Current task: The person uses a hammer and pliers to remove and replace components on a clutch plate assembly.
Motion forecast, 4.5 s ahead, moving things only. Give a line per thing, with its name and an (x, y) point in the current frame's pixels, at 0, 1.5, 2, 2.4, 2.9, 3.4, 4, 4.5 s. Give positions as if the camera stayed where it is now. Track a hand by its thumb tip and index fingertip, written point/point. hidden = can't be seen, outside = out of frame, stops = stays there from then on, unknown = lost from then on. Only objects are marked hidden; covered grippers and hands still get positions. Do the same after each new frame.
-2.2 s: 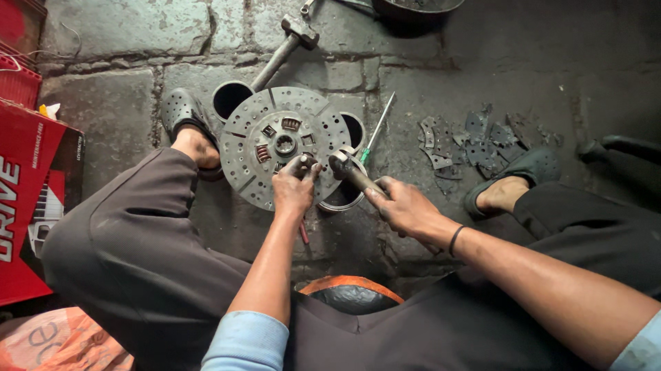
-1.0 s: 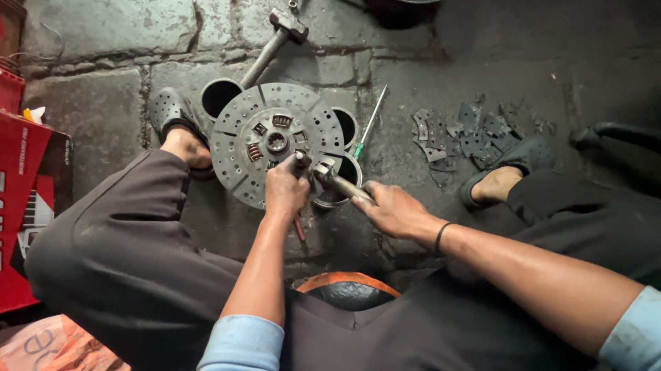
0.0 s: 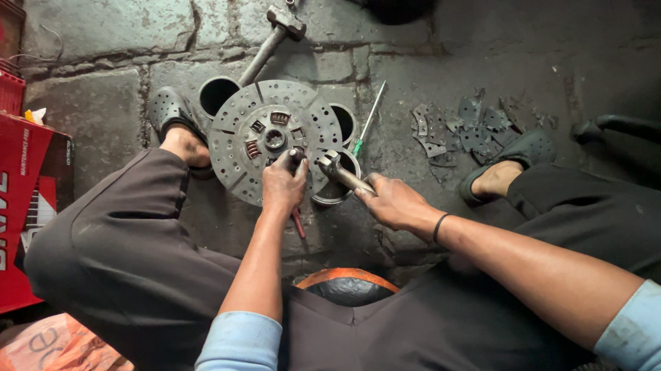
steel claw hammer: (359, 187) (347, 173) (347, 174) (356, 168) (348, 173) stops
left hand: (306, 159)/(301, 155) (311, 165)/(307, 154) (311, 165)/(306, 157) (308, 164)/(305, 156) (307, 173)/(311, 159) (298, 176)/(312, 162) stops
right hand: (357, 190)/(370, 194) (343, 180)/(359, 177) (344, 181)/(359, 176) (353, 173)/(362, 174) (343, 182)/(356, 180) stops

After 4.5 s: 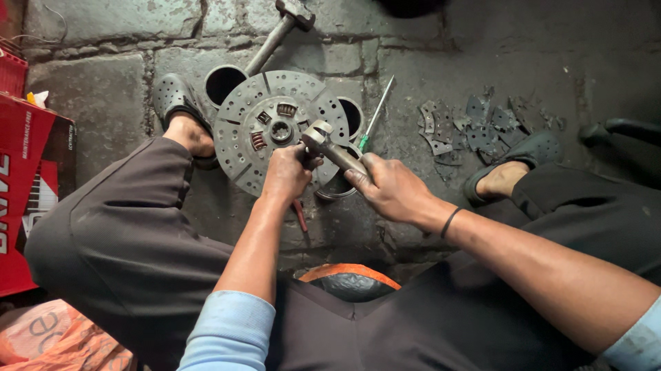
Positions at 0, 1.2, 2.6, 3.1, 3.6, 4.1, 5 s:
steel claw hammer: (353, 166) (372, 180) (366, 172) (367, 164) (366, 166) (364, 167) (351, 177)
small steel punch: (306, 155) (306, 161) (266, 160) (263, 170) (265, 169) (266, 170) (288, 159)
left hand: (305, 169)/(317, 154) (314, 168)/(310, 160) (277, 150)/(267, 153) (267, 158)/(272, 169) (271, 157)/(274, 171) (273, 161)/(272, 174) (304, 156)/(295, 154)
right hand: (348, 175)/(365, 176) (364, 186)/(376, 188) (353, 169)/(363, 187) (355, 164)/(366, 184) (354, 164)/(366, 184) (350, 162)/(363, 183) (344, 179)/(362, 185)

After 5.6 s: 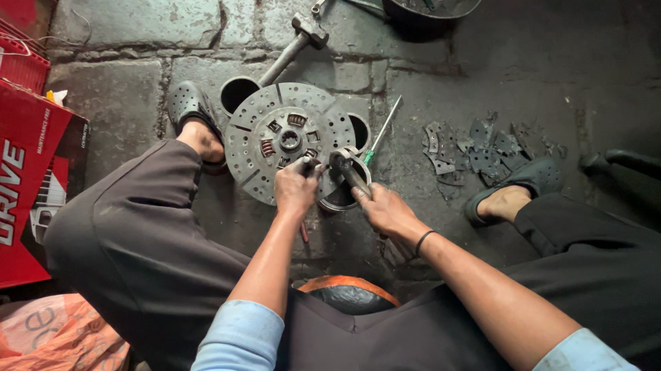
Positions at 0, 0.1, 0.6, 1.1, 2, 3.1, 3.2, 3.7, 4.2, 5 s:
steel claw hammer: (362, 191) (363, 187) (355, 187) (361, 179) (406, 191) (381, 201) (377, 207) (373, 226) (368, 220) (368, 215)
small steel punch: (309, 166) (310, 165) (312, 167) (316, 166) (302, 160) (302, 164) (301, 165) (276, 168) (261, 183) (266, 179)
left hand: (321, 166)/(315, 164) (322, 169)/(316, 165) (321, 179)/(325, 169) (318, 181)/(324, 170) (318, 163)/(318, 167) (315, 164)/(309, 166) (317, 164)/(312, 166) (286, 158)/(281, 166) (264, 172)/(272, 187) (273, 170)/(274, 184)
right hand: (353, 190)/(369, 199) (357, 188)/(369, 204) (348, 191)/(366, 196) (353, 180)/(370, 196) (400, 183)/(398, 207) (368, 195)/(373, 213) (364, 199)/(368, 215) (362, 205)/(364, 221) (355, 204)/(360, 218) (355, 203)/(361, 217)

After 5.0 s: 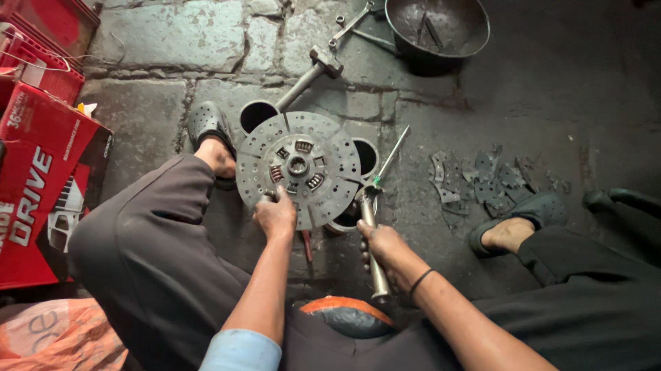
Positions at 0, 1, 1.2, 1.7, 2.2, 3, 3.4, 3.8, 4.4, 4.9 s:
steel claw hammer: (372, 235) (370, 239) (372, 238) (379, 237) (378, 238) (358, 212) (356, 214) (362, 214) (388, 231) (411, 226)
small steel punch: (274, 195) (274, 196) (274, 195) (311, 185) (315, 185) (320, 190) (322, 193) (323, 192) (326, 193) (311, 188)
left hand: (281, 186)/(280, 200) (280, 186)/(279, 200) (281, 184)/(279, 199) (327, 184)/(323, 183) (328, 184)/(323, 184) (322, 204)/(328, 184) (330, 200)/(330, 191) (325, 210)/(332, 192) (331, 200)/(329, 195) (325, 188)/(320, 188)
right hand: (359, 223)/(364, 237) (358, 227)/(364, 239) (359, 225)/(365, 239) (369, 219)/(371, 235) (368, 221)/(370, 236) (353, 223)/(363, 222) (353, 225)/(366, 223) (354, 223)/(372, 222) (379, 246)/(391, 237) (405, 217)/(405, 238)

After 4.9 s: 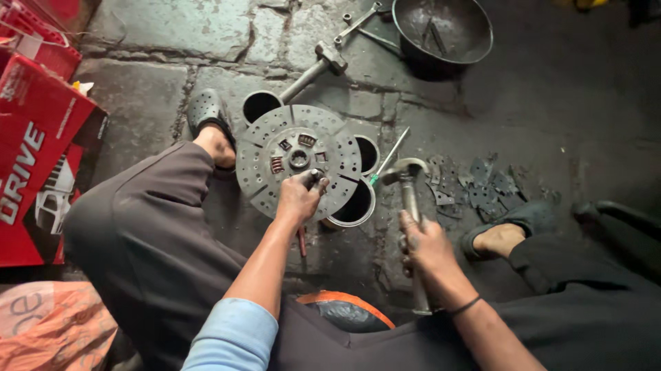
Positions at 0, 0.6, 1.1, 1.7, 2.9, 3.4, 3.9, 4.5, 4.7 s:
steel claw hammer: (412, 222) (379, 212) (383, 184) (393, 214) (384, 218) stops
small steel punch: (312, 178) (322, 182) (327, 187) (320, 186) (257, 191) (265, 186) (265, 185) (304, 174) (314, 178)
left hand: (327, 180)/(321, 179) (325, 192)/(331, 179) (333, 192)/(331, 187) (323, 192)/(320, 184) (250, 174)/(258, 177) (263, 176)/(269, 183) (263, 174)/(268, 184) (320, 171)/(315, 171) (329, 181)/(325, 177)
right hand: (406, 212)/(405, 233) (370, 216)/(384, 224) (373, 190)/(388, 196) (376, 224)/(391, 227) (375, 209)/(381, 234) stops

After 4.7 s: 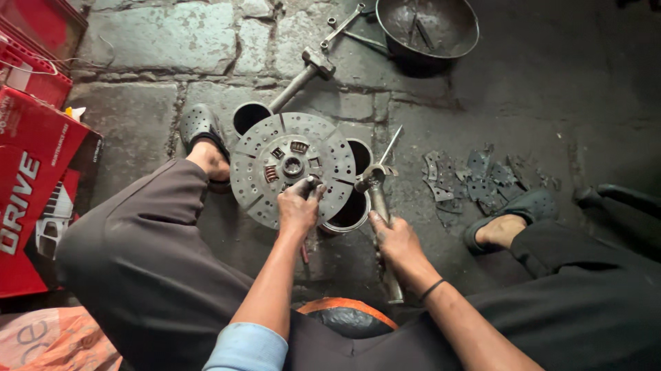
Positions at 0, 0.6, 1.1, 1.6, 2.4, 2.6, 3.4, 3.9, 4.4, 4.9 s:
steel claw hammer: (382, 222) (375, 212) (378, 178) (387, 233) (384, 224) (384, 223) (382, 222) (377, 222) (373, 212) (389, 166)
small steel punch: (308, 184) (319, 190) (321, 195) (319, 201) (255, 201) (267, 197) (303, 186) (306, 184) (317, 189) (320, 192)
left hand: (323, 186)/(319, 183) (329, 195)/(323, 185) (329, 198)/(326, 191) (319, 202)/(319, 190) (255, 193)/(261, 200) (268, 191)/(266, 195) (319, 187)/(313, 184) (320, 183)/(315, 182) (326, 194)/(321, 183) (328, 194)/(324, 188)
right hand: (371, 213)/(378, 237) (364, 214)/(377, 226) (356, 177)/(377, 185) (368, 233)/(381, 239) (374, 214)/(379, 239) (374, 215)/(379, 241) (371, 215)/(375, 239) (367, 217)/(371, 238) (363, 213)/(376, 227) (378, 168)/(387, 181)

